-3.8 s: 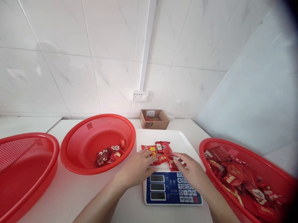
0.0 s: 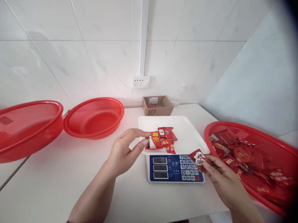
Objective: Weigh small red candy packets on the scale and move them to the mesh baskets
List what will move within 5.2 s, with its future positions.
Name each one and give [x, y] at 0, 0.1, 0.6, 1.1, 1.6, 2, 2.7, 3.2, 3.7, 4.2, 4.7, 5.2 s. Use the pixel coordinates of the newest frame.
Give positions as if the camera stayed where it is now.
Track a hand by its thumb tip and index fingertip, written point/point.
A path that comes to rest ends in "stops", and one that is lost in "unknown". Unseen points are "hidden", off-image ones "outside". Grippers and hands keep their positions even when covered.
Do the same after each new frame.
red and yellow candy packet: [153, 140] [153, 140] [153, 140] [153, 140] [155, 141] [127, 124] hidden hidden hidden hidden hidden hidden
small dark red candy with cream label: [162, 133] [162, 133] [162, 133] [162, 133] [162, 133] [162, 133] [162, 134] [148, 138] [132, 143] [110, 149] stops
red candy packet with dark logo: [169, 134] [169, 134] [169, 134] [169, 134] [169, 134] [169, 134] [169, 134] [169, 134] [171, 137] [142, 126] [133, 130] [125, 134]
dark red packet with white label: [198, 158] [202, 159] [200, 154] [203, 143] [202, 145] [202, 145] [202, 145] stops
red mesh basket: [94, 118] [94, 118] [109, 127] [112, 133] stops
left hand: [144, 139]/[146, 135] [131, 132]/[129, 122] [115, 144]/[110, 140] [158, 153]/[155, 135] [158, 146]/[160, 132] [130, 123]/[131, 117] [158, 134]/[161, 133] [131, 124]/[129, 125] [166, 136]/[174, 135] [142, 128]/[142, 125] unknown
right hand: [203, 161]/[200, 158] [207, 161]/[203, 157] [204, 157]/[201, 155] [209, 148]/[208, 144] [207, 146]/[204, 144] [207, 148]/[204, 145] [207, 147]/[204, 145] stops

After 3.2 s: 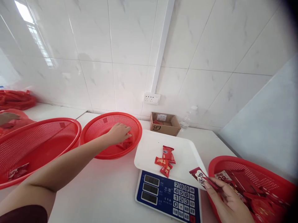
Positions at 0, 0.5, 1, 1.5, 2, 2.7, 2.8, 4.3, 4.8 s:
small dark red candy with cream label: [141, 151] [124, 150] [107, 150] stops
red candy packet with dark logo: [168, 154] [170, 158] [143, 138] [133, 140] [124, 142] stops
dark red packet with white label: [200, 177] [200, 177] [199, 177] [199, 177] [198, 177] [198, 177] [197, 177] [148, 155] [148, 155]
left hand: [132, 134]/[130, 134] [164, 155]/[174, 156] [141, 140]/[143, 137] unknown
right hand: [205, 181]/[205, 179] [205, 180]/[205, 178] [204, 180]/[204, 178] [204, 180]/[204, 179] [203, 181]/[204, 179] [203, 181]/[204, 180] [202, 181]/[204, 180] [243, 212]/[237, 199] unknown

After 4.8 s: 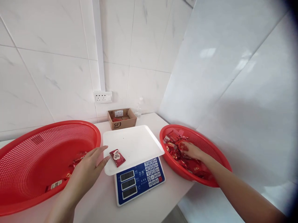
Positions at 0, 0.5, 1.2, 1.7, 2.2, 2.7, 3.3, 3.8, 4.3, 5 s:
dark red packet with white label: [117, 157] [117, 157] [117, 157] [117, 157] [117, 157] [117, 157] [116, 159] [126, 163] [124, 160] [124, 160]
red packet with round white logo: hidden hidden hidden hidden hidden [177, 134] [126, 151] [125, 147] [119, 147] [121, 146]
left hand: [107, 155]/[106, 147] [110, 158]/[112, 149] [121, 171]/[123, 158] [120, 168]/[121, 155] [119, 167]/[121, 154] [118, 167]/[121, 155] [119, 170]/[120, 160] [123, 173]/[124, 155] [125, 180]/[128, 160] [124, 170]/[124, 153]

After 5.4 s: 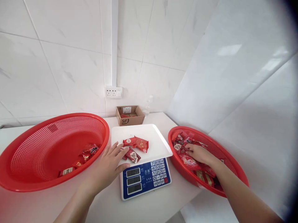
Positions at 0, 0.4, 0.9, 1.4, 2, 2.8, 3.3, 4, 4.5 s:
red and pink patterned packet: hidden [192, 143] [155, 153] [146, 158] stops
left hand: [129, 163]/[129, 147] [128, 163]/[128, 147] [128, 165]/[129, 150] [117, 149]/[119, 142] [117, 149]/[119, 142] [119, 150]/[119, 143] [120, 151]/[121, 145] stops

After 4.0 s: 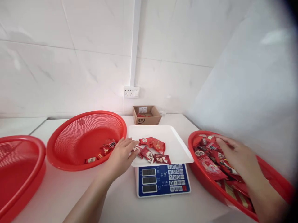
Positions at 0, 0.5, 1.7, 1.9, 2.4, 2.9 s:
left hand: [136, 150]/[139, 144] [137, 150]/[139, 143] [141, 155]/[144, 149] [139, 153]/[142, 147] [137, 153]/[141, 147] [133, 156]/[144, 149]
right hand: [213, 139]/[211, 138] [177, 154]/[174, 148] [159, 154]/[159, 147] stops

